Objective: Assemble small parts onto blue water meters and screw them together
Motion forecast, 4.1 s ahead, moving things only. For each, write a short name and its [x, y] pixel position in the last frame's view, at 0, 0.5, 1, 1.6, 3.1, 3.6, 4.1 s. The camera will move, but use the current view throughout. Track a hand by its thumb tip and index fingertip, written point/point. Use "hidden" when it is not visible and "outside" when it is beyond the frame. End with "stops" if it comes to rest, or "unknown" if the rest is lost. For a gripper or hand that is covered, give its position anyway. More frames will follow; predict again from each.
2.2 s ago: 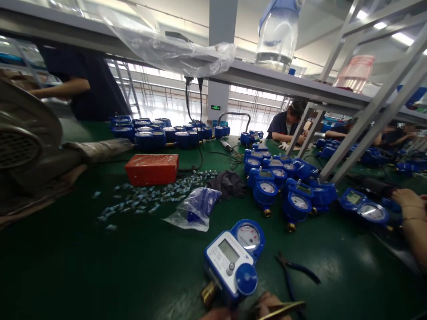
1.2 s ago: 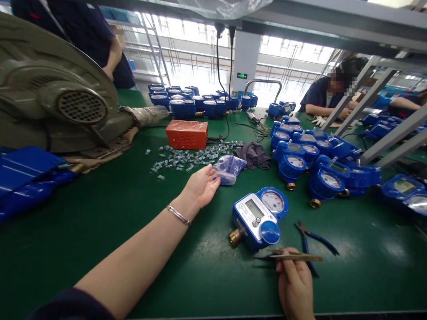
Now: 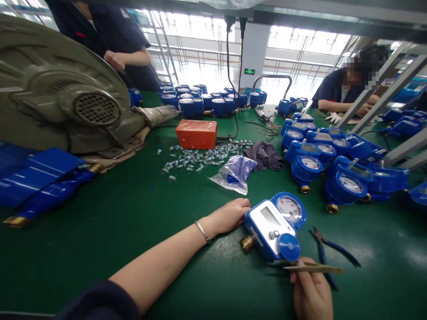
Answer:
blue water meter: [275, 227] [275, 227] [275, 227] [294, 230] hidden hidden [264, 227]
brass-colored tweezers: [308, 268] [307, 267] [309, 263] [337, 260] hidden hidden [302, 250]
left hand: [249, 217]/[250, 221] [230, 176]/[233, 179] [233, 182]/[242, 177] [263, 228]/[266, 217] unknown
right hand: [299, 267]/[295, 268] [295, 266]/[292, 265] [297, 259]/[292, 262] [332, 252]/[319, 247] unknown

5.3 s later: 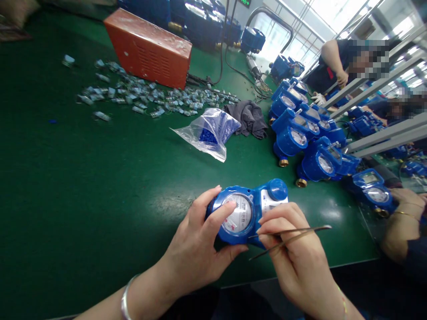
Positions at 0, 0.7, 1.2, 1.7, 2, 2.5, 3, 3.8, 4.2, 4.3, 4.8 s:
blue water meter: [248, 212] [250, 213] [249, 212] [250, 218] [255, 214] [253, 216] [252, 213] [254, 219] [258, 236] [253, 228] [253, 210]
brass-colored tweezers: [290, 236] [293, 231] [341, 226] [376, 247] hidden hidden [373, 297] [302, 267] [330, 277] [337, 280] [326, 251]
left hand: [239, 242]/[232, 208] [242, 243]/[250, 234] [238, 242]/[257, 249] [208, 137]/[214, 128] [233, 245]/[247, 202] [221, 238]/[238, 198] [216, 256]/[214, 240] [275, 266]/[278, 251] [282, 287]/[279, 247] [280, 273]/[275, 245] [277, 248]/[276, 238]
right hand: [267, 237]/[259, 242] [270, 235]/[260, 238] [285, 228]/[277, 234] [284, 229]/[276, 231] [290, 218]/[282, 217] [338, 240]/[329, 238] [308, 261]/[301, 258] [281, 263]/[279, 250] [263, 239]/[260, 229] [280, 252]/[275, 246] [290, 241]/[283, 245]

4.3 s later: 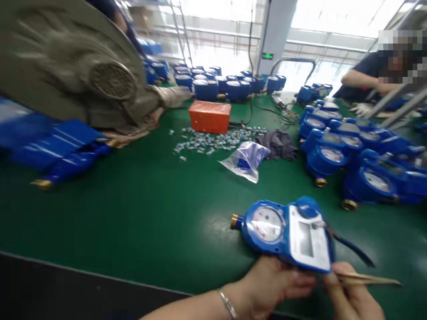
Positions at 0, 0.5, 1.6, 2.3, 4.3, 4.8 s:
blue water meter: [284, 233] [284, 218] [287, 220] [284, 225] [291, 153] [291, 153]
blue water meter: [67, 153] [67, 153] [67, 153] [67, 153] outside [106, 174]
brass-colored tweezers: [360, 279] [350, 261] [390, 287] [318, 192] [309, 206] [309, 206]
blue-handled cutting pliers: [347, 245] [347, 245] [347, 245] [347, 245] hidden [340, 221]
left hand: [315, 281]/[314, 260] [313, 260]/[314, 251] [246, 191]/[248, 190] [243, 239]/[245, 198] outside unknown
right hand: [319, 267]/[317, 263] [332, 259]/[326, 263] [355, 270]/[351, 267] [320, 209]/[315, 200] unknown

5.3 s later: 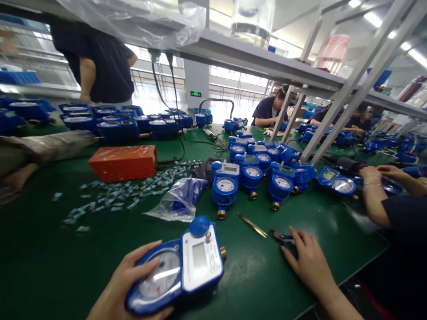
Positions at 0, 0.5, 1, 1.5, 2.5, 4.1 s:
blue water meter: [83, 294] [187, 257] [186, 245] stops
blue-handled cutting pliers: [284, 241] [278, 304] [249, 310] [231, 280] [228, 281] hidden
small light-blue wire connector: hidden hidden [216, 261] [211, 265] [211, 270] hidden
right hand: [285, 247]/[291, 228] [290, 297]/[267, 302] [266, 309]/[243, 312] [240, 277]/[233, 287] [228, 297]/[231, 300] unknown

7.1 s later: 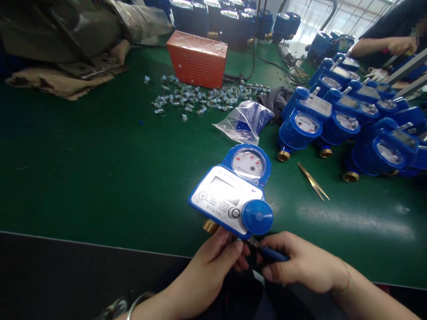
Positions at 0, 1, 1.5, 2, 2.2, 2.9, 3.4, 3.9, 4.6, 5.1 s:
blue water meter: [234, 191] [233, 191] [226, 189] [226, 189] [227, 186] [253, 188] [250, 189] [251, 189] [252, 191] [253, 193]
brass-colored tweezers: [313, 181] [313, 181] [313, 181] [313, 181] [303, 166] [351, 232] [309, 264] [293, 260] [295, 255] [292, 244]
blue-handled cutting pliers: [268, 252] [286, 241] [285, 199] [291, 193] [294, 201] stops
left hand: [243, 241]/[248, 249] [242, 244]/[236, 260] [166, 135]/[155, 138] unknown
right hand: [268, 277]/[260, 270] [275, 250]/[274, 241] [270, 206]/[285, 189] [273, 202]/[287, 187] [296, 184]/[303, 174] [322, 233]/[325, 226] [278, 251]/[283, 248] [268, 244]/[271, 241] [271, 243]/[265, 248] [270, 238]/[266, 247]

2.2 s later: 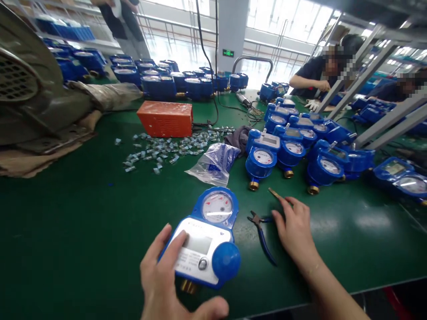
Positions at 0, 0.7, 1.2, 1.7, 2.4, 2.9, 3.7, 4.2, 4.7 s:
blue water meter: [207, 238] [230, 235] [228, 237] [229, 237] [229, 238] [230, 241] [231, 234] [229, 233] [254, 240]
brass-colored tweezers: [276, 196] [317, 256] [288, 304] [277, 305] [275, 298] [275, 285] [279, 275] outside [307, 224]
left hand: [215, 297]/[177, 239] [222, 313]/[209, 235] [205, 293]/[211, 290] [222, 276]/[241, 277] [220, 273]/[244, 276] [223, 275]/[243, 277] [228, 271]/[248, 271] [178, 233]/[192, 237] [248, 284]/[251, 315]
right hand: [275, 215]/[279, 202] [298, 265]/[297, 257] [262, 300]/[263, 295] [254, 294]/[253, 290] [253, 293]/[248, 302] [254, 286]/[252, 298] [263, 275]/[262, 279] outside [302, 223]/[291, 228]

